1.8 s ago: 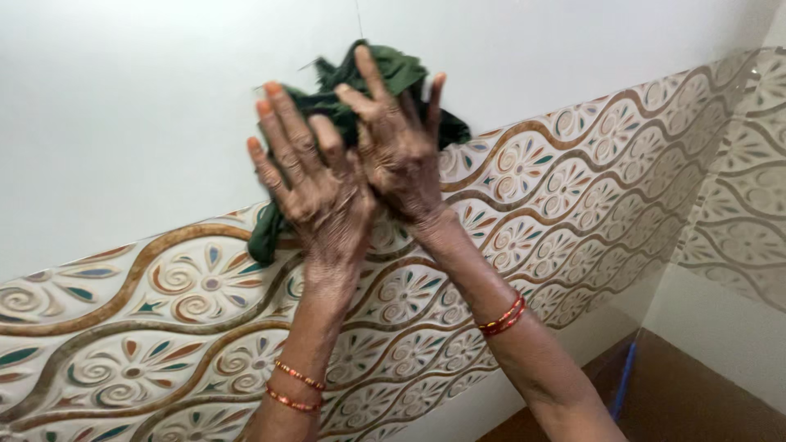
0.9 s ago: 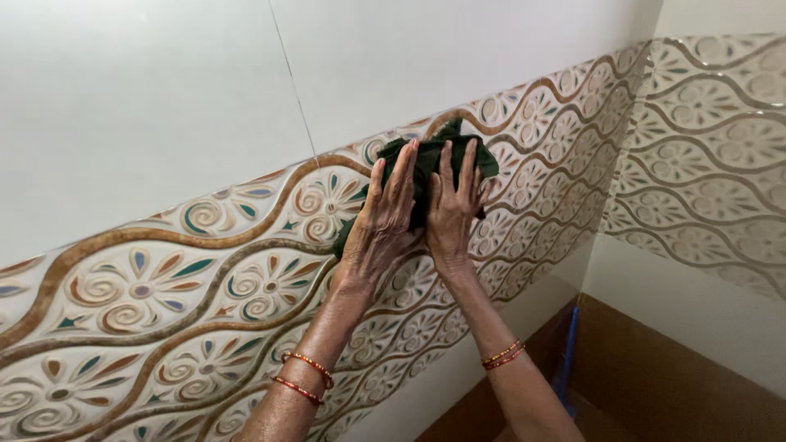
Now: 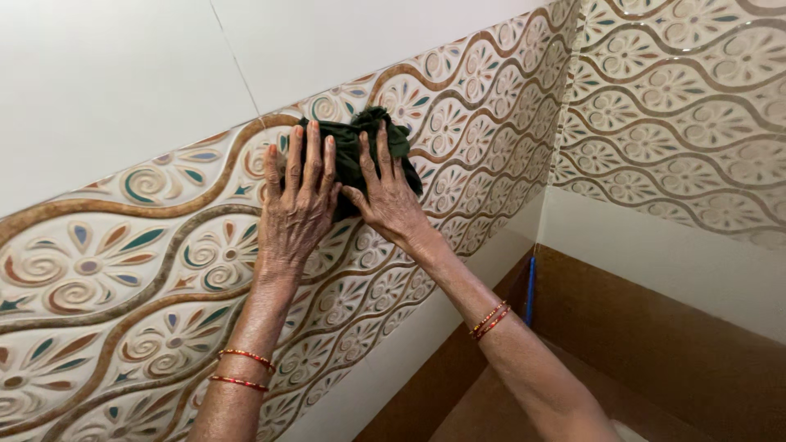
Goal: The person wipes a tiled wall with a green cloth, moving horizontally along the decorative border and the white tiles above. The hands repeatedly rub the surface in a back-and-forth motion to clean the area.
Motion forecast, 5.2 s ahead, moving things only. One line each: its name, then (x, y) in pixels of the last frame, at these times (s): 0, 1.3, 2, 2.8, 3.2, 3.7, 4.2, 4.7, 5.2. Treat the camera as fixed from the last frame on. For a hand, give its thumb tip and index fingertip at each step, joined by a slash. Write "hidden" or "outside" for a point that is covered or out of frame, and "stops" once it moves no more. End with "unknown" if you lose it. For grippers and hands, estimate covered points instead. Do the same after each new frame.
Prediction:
dark green cloth: (354, 153) (277, 226) (289, 228) (305, 156) (360, 209) (246, 262) (316, 119) (309, 323) (311, 213)
left hand: (336, 182)/(328, 137) (227, 266)/(174, 244) (230, 245)/(201, 232) (324, 201)/(292, 164) (374, 250)/(358, 218) (270, 288)/(207, 295) (326, 163)/(303, 124) (319, 341)/(300, 326) (328, 233)/(294, 210)
right hand: (345, 189)/(364, 135) (328, 163)/(311, 150) (337, 172)/(338, 164) (334, 168)/(332, 119) (384, 205)/(397, 165) (255, 280)/(242, 247) (340, 125)/(354, 76) (325, 333)/(342, 287) (333, 220)/(348, 179)

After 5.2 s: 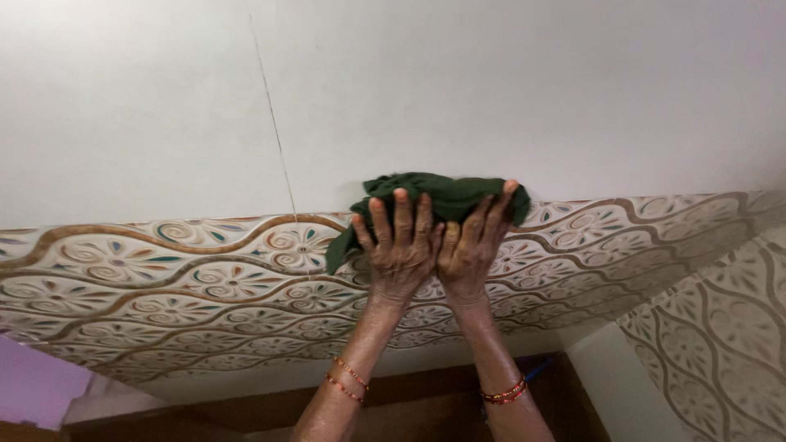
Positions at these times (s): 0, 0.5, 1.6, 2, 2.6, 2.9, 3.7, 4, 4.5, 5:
dark green cloth: (436, 203) (433, 286) (395, 333) (374, 307) (397, 98) (557, 2) (628, 145) (571, 214) (480, 264) (472, 261)
left hand: (440, 225)/(423, 193) (437, 309)/(434, 286) (393, 352)/(399, 331) (371, 325)/(362, 308) (409, 135)/(353, 106) (539, 61)/outside (612, 173)/(645, 135) (553, 243)/(579, 215) (446, 282)/(465, 261) (458, 271)/(447, 244)
right hand: (453, 220)/(490, 193) (447, 299)/(480, 285) (407, 332)/(438, 319) (381, 314)/(414, 293) (405, 125)/(425, 70) (567, 42)/outside (653, 173)/(705, 145) (578, 241)/(628, 224) (493, 273)/(515, 263) (472, 260)/(477, 234)

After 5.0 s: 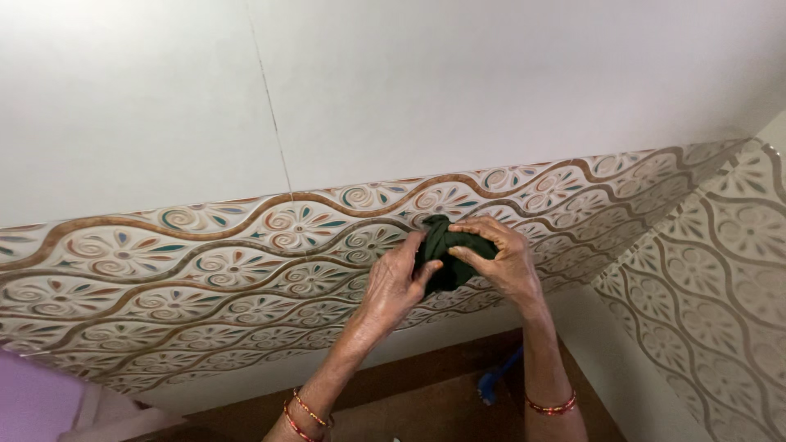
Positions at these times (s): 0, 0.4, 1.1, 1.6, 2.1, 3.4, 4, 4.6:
dark green cloth: (452, 254) (424, 287) (402, 262) (391, 207) (408, 202) (442, 231) (398, 256) (468, 260)
left hand: (439, 265)/(427, 239) (428, 243)/(431, 249) (374, 264)/(357, 250) (368, 227)/(361, 221) (392, 232)/(399, 202) (423, 254)/(431, 231) (375, 276)/(385, 259) (439, 278)/(455, 258)
right hand: (452, 253)/(454, 228) (446, 267)/(442, 232) (428, 257)/(433, 229) (419, 207)/(435, 201) (413, 223)/(429, 199) (454, 238)/(450, 232) (412, 269)/(397, 262) (467, 262)/(474, 262)

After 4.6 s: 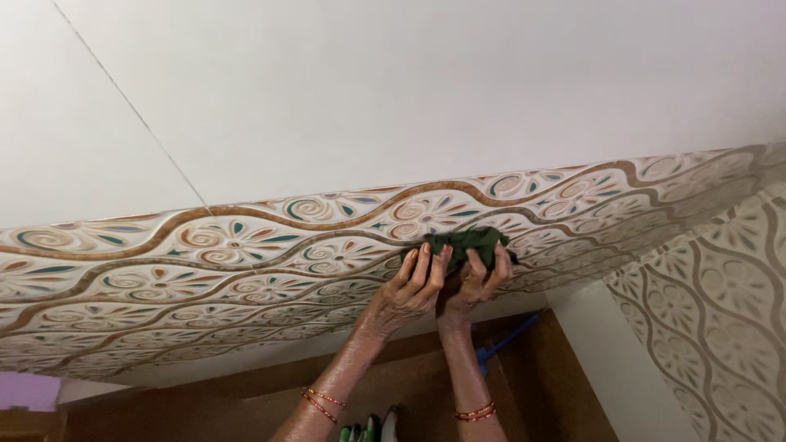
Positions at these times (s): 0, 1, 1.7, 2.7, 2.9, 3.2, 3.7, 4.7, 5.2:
dark green cloth: (462, 248) (419, 243) (370, 310) (405, 308) (388, 319) (357, 328) (345, 271) (357, 166) (388, 111)
left hand: (428, 268)/(447, 247) (398, 263)/(404, 246) (354, 323)/(357, 315) (384, 326)/(390, 309) (369, 338)/(377, 322) (342, 349)/(344, 336) (316, 295)/(323, 279) (337, 200)/(340, 178) (362, 150)/(367, 123)
right hand: (462, 250)/(469, 251) (439, 244)/(439, 246) (384, 314)/(383, 312) (420, 311)/(421, 311) (403, 325)/(406, 322) (369, 334)/(370, 330) (372, 284)/(357, 274) (379, 185)/(371, 168) (409, 133)/(399, 113)

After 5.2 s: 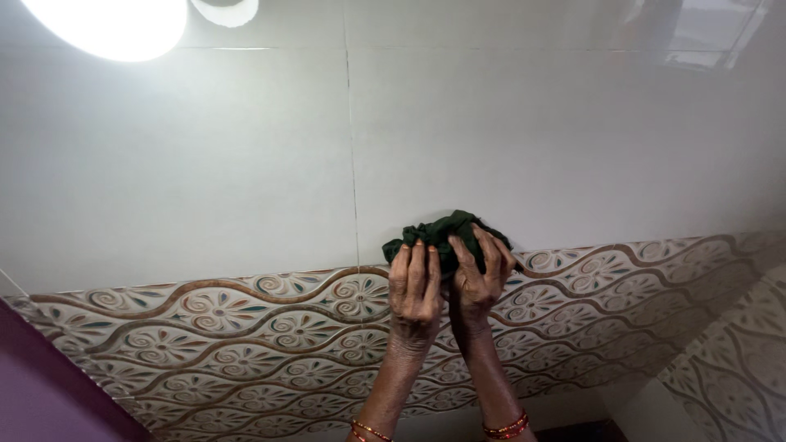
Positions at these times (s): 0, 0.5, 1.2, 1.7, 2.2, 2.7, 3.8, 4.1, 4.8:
dark green cloth: (445, 238) (428, 313) (500, 302) (433, 231) (561, 241) (472, 292) (635, 234) (598, 287) (501, 307)
left hand: (426, 268)/(430, 248) (412, 336)/(414, 322) (486, 330)/(489, 311) (411, 265)/(415, 246) (533, 271)/(546, 250) (447, 318)/(456, 303) (616, 273)/(624, 242) (568, 321)/(586, 296) (483, 340)/(489, 317)
right hand: (461, 253)/(453, 239) (443, 324)/(432, 312) (500, 316)/(508, 304) (434, 245)/(427, 225) (543, 252)/(571, 231) (465, 311)/(471, 286) (596, 245)/(648, 224) (556, 299)/(604, 284) (488, 320)/(505, 299)

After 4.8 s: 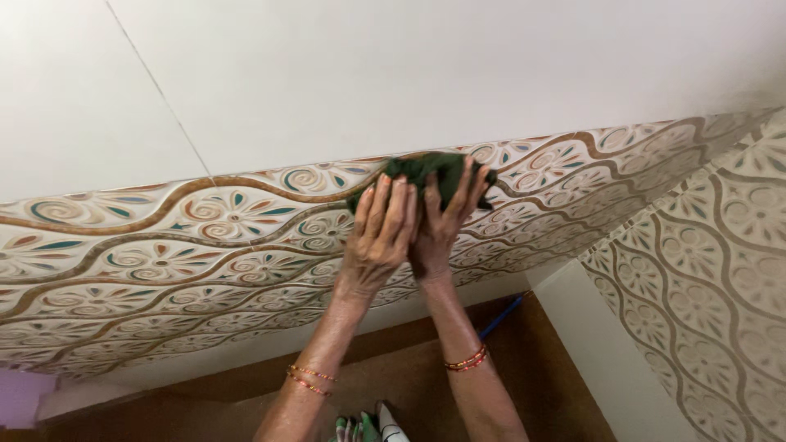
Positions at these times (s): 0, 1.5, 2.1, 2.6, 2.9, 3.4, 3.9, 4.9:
dark green cloth: (424, 178) (406, 196) (435, 232) (502, 154) (524, 192) (444, 226) (555, 80) (489, 220)
left hand: (401, 215)/(409, 189) (387, 229)/(371, 208) (417, 261)/(413, 240) (470, 198)/(462, 167) (487, 225)/(502, 200) (418, 254)/(418, 230) (517, 128)/(517, 89) (460, 246)/(474, 227)
right hand: (409, 193)/(429, 168) (390, 221)/(402, 185) (426, 255)/(446, 224) (482, 187)/(503, 140) (512, 211)/(549, 187) (430, 248)/(455, 214) (525, 115)/(551, 59) (478, 238)/(499, 205)

